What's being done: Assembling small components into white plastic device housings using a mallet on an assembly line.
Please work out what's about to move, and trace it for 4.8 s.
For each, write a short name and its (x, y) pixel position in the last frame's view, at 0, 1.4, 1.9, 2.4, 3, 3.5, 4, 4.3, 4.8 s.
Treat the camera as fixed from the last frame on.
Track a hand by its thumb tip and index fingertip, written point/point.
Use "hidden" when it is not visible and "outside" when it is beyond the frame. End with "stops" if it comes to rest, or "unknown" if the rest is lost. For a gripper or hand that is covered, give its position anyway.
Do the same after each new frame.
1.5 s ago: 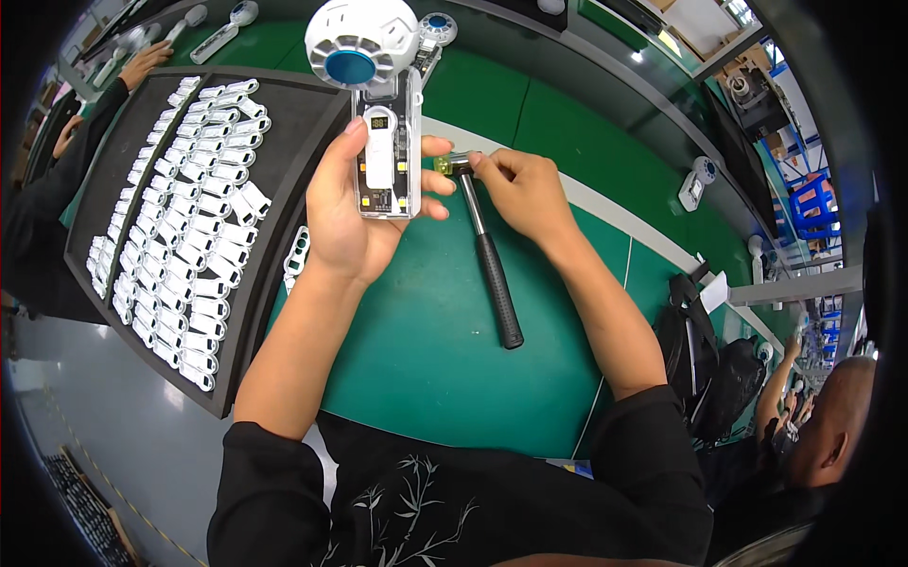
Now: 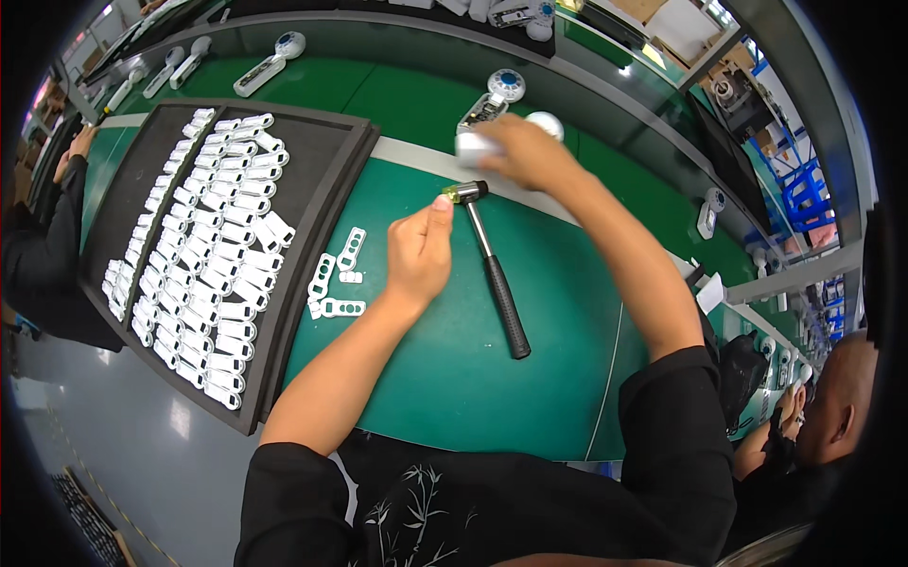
white handheld fan with blue hub: (504, 142) (692, 223) stops
white handheld fan with blue hub: (492, 99) (422, 149) (377, 134) (383, 133) (404, 140) (431, 151) (437, 156) (416, 145) (380, 127)
small white plastic cover plate: hidden hidden hidden hidden (479, 179) (480, 210) (469, 207) (452, 199) (403, 165)
left hand: (442, 197)/(432, 243) (448, 188)/(440, 185) (457, 177)/(452, 166) (431, 164)/(432, 152) (477, 225)/(436, 154) (473, 231)/(445, 165) (480, 234)/(460, 183) (465, 216)/(448, 173) (438, 186)/(411, 148)
right hand: (487, 164)/(480, 133) (303, 242)/(307, 223) (269, 199)/(270, 184) (262, 180)/(267, 162) (511, 187)/(501, 181) (491, 221)/(492, 204) (477, 217)/(473, 198) (471, 218)/(465, 198) (478, 214)/(492, 183)

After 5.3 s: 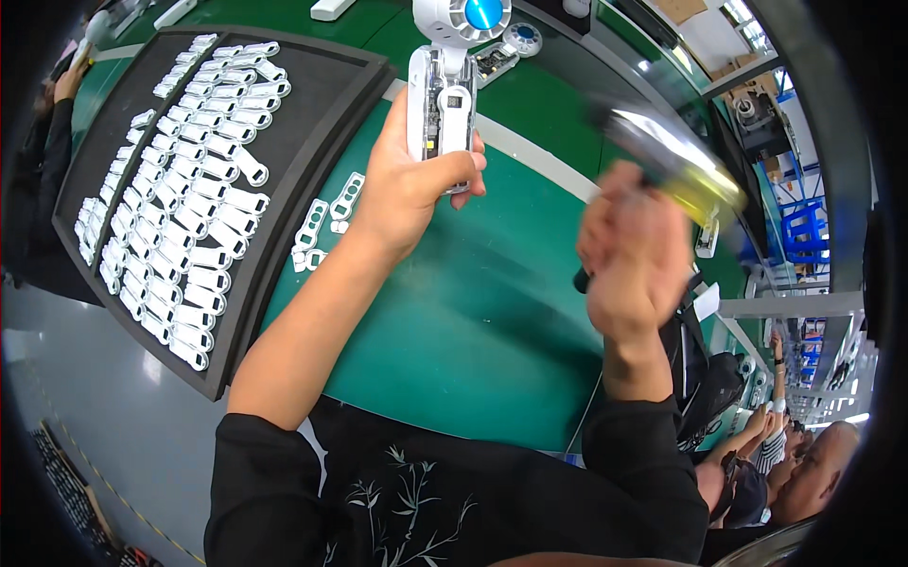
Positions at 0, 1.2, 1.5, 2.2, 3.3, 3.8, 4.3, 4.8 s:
mallet with black grip and yellow tip: (636, 198) (549, 202) (598, 211) (507, 259) (533, 238) (650, 294) (608, 257) (548, 228)
white handheld fan with blue hub: (447, 78) (455, 89) (463, 86) (421, 113) (388, 69) (419, 87) (442, 95) (429, 96)
small white plastic cover plate: (454, 119) (466, 127) (471, 122) (445, 150) (424, 103) (459, 129) (483, 146) (473, 148)
left hand: (477, 160)/(459, 102) (491, 169)/(486, 122) (484, 171)/(483, 125) (435, 106)/(482, 124) (438, 129)/(448, 88) (481, 170)/(472, 98) (500, 204)/(494, 121) (496, 194)/(487, 116)
right hand: (630, 202)/(595, 196) (555, 171)/(548, 210) (570, 173)/(556, 205) (513, 187)/(528, 167) (497, 194)/(489, 208) (586, 241)/(571, 233) (570, 207)/(542, 221) (552, 197)/(514, 230)

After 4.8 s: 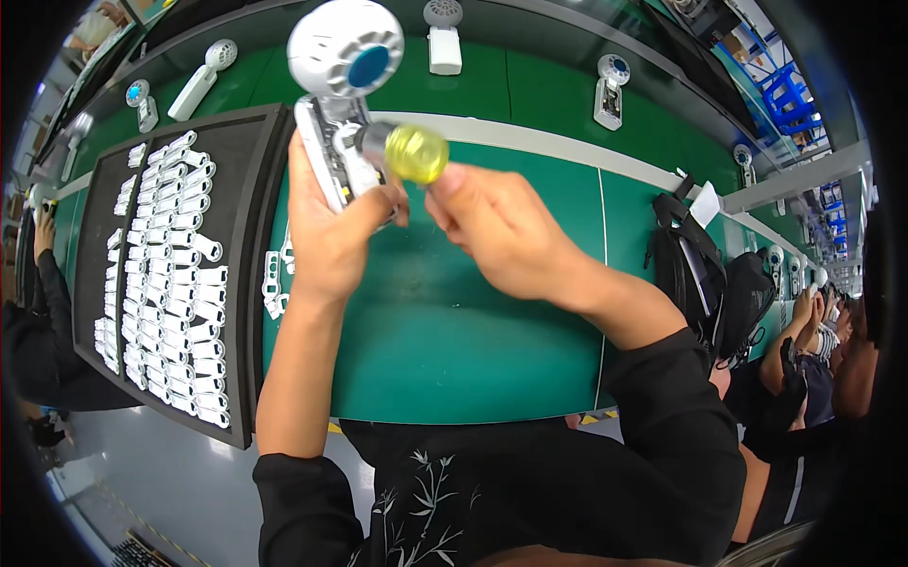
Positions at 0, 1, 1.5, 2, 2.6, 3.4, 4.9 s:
mallet with black grip and yellow tip: (461, 201) (449, 248) stops
white handheld fan with blue hub: (342, 116) (711, 152) stops
white handheld fan with blue hub: (610, 92) (641, 82) (614, 45) (502, 55) (445, 48) (354, 134) (300, 99)
left hand: (394, 192)/(360, 123) (372, 150)/(391, 142) (382, 155)/(400, 150) unknown
right hand: (434, 174)/(427, 218) (606, 66)/(619, 77) (598, 50)/(610, 55) (485, 71)/(505, 66) (458, 83)/(472, 66) (345, 112)/(370, 112) (380, 160)/(382, 154)

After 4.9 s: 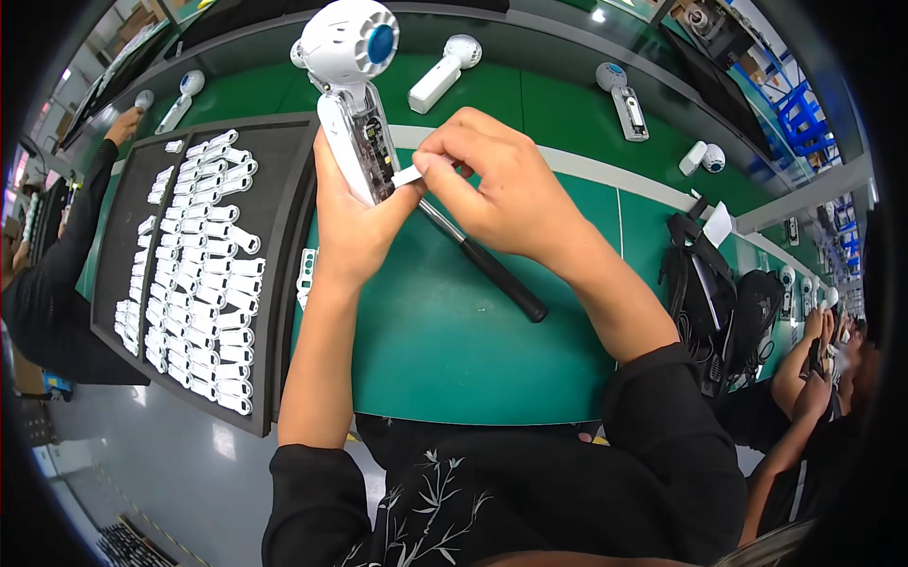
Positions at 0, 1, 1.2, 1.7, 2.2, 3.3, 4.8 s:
mallet with black grip and yellow tip: (468, 248) (474, 202) (507, 158) (472, 191) (454, 193) (407, 172) (407, 172)
white handheld fan with blue hub: (352, 106) (328, 115) (318, 126) (343, 121) (344, 130) (690, 119) (690, 119)
white handheld fan with blue hub: (443, 75) (443, 75) (443, 75) (443, 75) (443, 75) (591, 115) (369, 159)
small white plastic cover plate: (409, 174) (343, 143) (327, 152) (350, 150) (351, 157) hidden hidden
left hand: (417, 182)/(365, 112) (378, 155)/(349, 116) (365, 166)/(334, 125) (383, 175)/(358, 132) (383, 171)/(361, 137) (365, 158)/(392, 144) (476, 169)/(511, 177)
right hand: (431, 164)/(432, 160) (439, 196)/(446, 188) (474, 158)/(458, 164) (467, 189)/(464, 223) (419, 162)/(436, 195) (577, 81)/(593, 75) (212, 205)/(209, 196)

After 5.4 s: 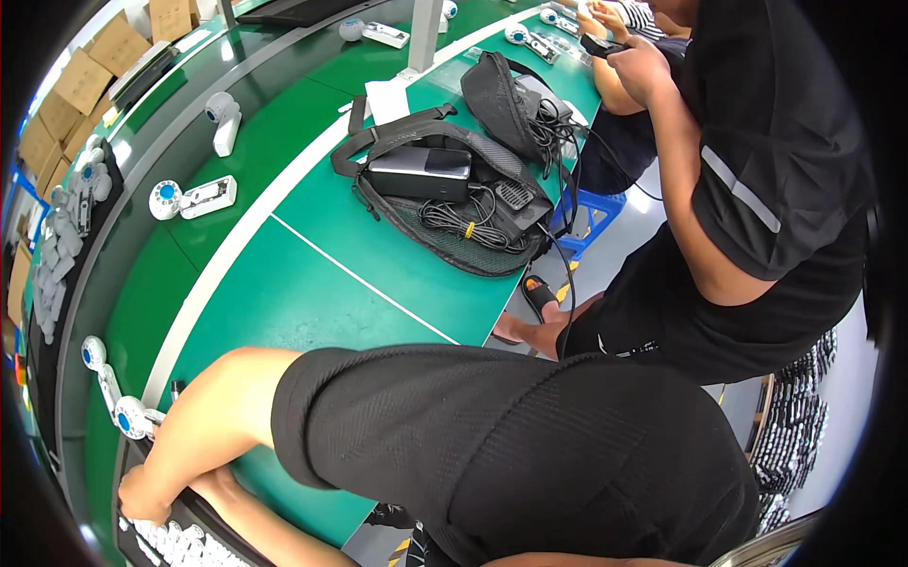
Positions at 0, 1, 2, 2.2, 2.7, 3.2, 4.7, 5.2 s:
mallet with black grip and yellow tip: (177, 388) (177, 388) (202, 347) (135, 361) (176, 417) (153, 349) (226, 385) (226, 385)
white handheld fan with blue hub: (146, 421) (147, 398) (123, 451) (129, 450) (134, 432) (132, 426) (122, 276) (122, 276)
small white plastic cover plate: hidden (186, 413) (143, 449) (148, 450) (151, 438) (150, 439) hidden hidden
left hand: (199, 326)/(212, 300) (205, 403)/(146, 392) (155, 438)/(130, 440) (158, 440)/(133, 437) (162, 429)/(135, 426) (162, 427)/(140, 424) (160, 433)/(162, 408) (162, 432)/(162, 412)
right hand: (159, 516)/(151, 510) (177, 418)/(170, 382) (185, 371)/(192, 349) (129, 383)/(145, 375) (156, 425)/(171, 406) (146, 428)/(168, 417) (186, 387)/(189, 383) (187, 384)/(190, 381)

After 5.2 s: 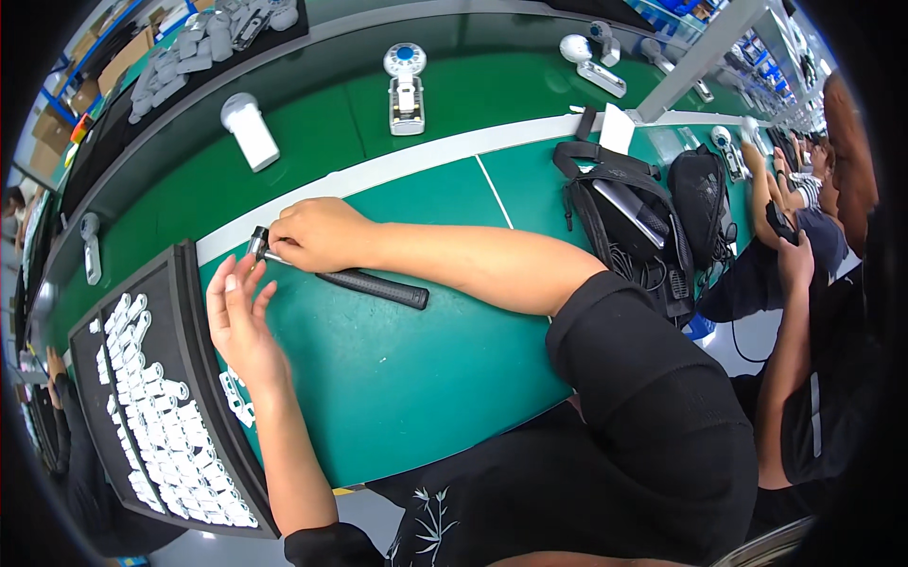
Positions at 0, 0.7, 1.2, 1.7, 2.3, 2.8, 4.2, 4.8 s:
left hand: (226, 279)/(236, 258) outside (275, 464)/(181, 436) (248, 274)/(244, 255) (273, 264)/(267, 248) (198, 290)/(192, 265) (184, 302)/(199, 316) (212, 275)/(224, 293)
right hand: (281, 248)/(284, 247) (280, 244)/(283, 243) (279, 245)/(282, 245) (268, 253)/(267, 251) (276, 261)/(272, 255) (272, 246)/(269, 244) (255, 260)/(256, 260) (237, 286)/(230, 286)

